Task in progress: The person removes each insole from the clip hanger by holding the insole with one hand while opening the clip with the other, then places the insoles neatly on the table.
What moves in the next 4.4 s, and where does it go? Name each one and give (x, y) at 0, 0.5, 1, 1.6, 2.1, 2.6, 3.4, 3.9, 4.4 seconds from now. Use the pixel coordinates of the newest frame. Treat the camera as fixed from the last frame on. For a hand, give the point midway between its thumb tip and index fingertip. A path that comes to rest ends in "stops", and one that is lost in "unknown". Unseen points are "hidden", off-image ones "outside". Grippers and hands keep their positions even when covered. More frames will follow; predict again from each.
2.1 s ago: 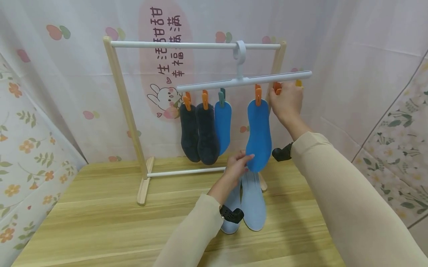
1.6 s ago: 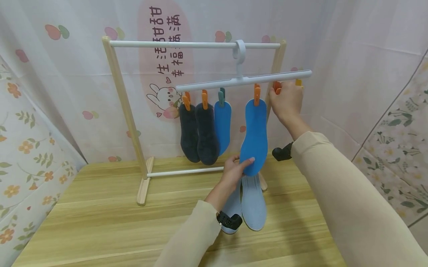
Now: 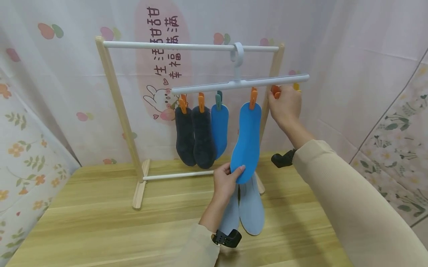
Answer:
right hand: (273, 87) (272, 92) (276, 100) (280, 90) (262, 93) (255, 92) (256, 91) (253, 93) (253, 96)

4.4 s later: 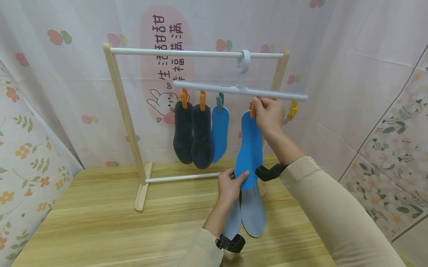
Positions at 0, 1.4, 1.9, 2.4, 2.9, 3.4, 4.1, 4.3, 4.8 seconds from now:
blue insole: (249, 151) (231, 162) (231, 167) (230, 170) (222, 176) (208, 192) (207, 202) stops
left hand: (249, 170) (230, 178) (229, 182) (225, 188) (214, 197) (202, 208) (201, 217) (202, 217) (203, 213)

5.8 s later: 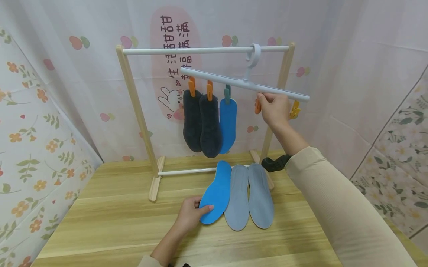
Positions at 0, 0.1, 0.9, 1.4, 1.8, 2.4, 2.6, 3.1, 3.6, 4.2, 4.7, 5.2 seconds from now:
left hand: (215, 206) (215, 206) (215, 208) (214, 210) (213, 212) (211, 210) (211, 210) (210, 210) (210, 211) (210, 206) (214, 195) (225, 168)

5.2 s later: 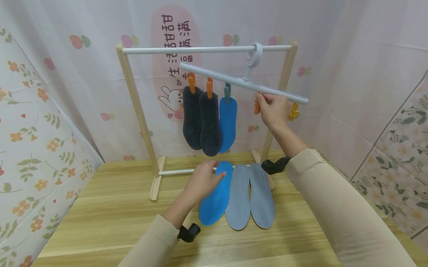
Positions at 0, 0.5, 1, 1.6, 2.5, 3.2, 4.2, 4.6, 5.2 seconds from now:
blue insole: (227, 125) (227, 125) (228, 125) (229, 124) (235, 131) (233, 135) stops
white clip hanger: (245, 83) (245, 83) (245, 83) (246, 84) (245, 83) (247, 84) (256, 83) stops
left hand: (226, 168) (231, 138) (229, 123) (229, 117) (235, 123) (234, 135) stops
right hand: (259, 97) (259, 96) (259, 97) (259, 97) (260, 97) (261, 97) (271, 107) (250, 105) (241, 96)

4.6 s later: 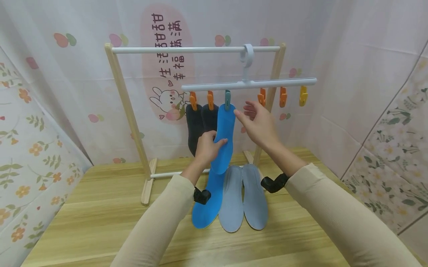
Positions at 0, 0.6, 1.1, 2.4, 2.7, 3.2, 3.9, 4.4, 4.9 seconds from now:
blue insole: (225, 139) (225, 139) (226, 139) (225, 141) (224, 147) (221, 158) (204, 175) (197, 184) (193, 188)
white clip hanger: (248, 84) (248, 84) (249, 84) (251, 84) (252, 83) (253, 83) (256, 82) stops
left hand: (227, 139) (227, 139) (228, 140) (227, 142) (226, 147) (224, 160) (209, 174) (201, 180) (197, 186)
right hand: (243, 106) (233, 97) (229, 93) (230, 94) (231, 95) (232, 95) stops

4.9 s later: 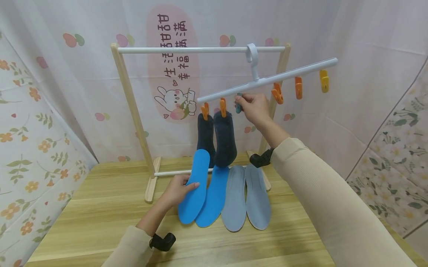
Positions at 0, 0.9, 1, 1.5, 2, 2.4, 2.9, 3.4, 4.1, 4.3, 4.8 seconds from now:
blue insole: (196, 187) (195, 189) (195, 189) (196, 190) (197, 192) (198, 195) (201, 196) stops
left hand: (200, 185) (199, 186) (199, 186) (199, 188) (196, 191) (197, 193) (199, 195) (200, 196) (201, 197) (202, 196) (202, 193)

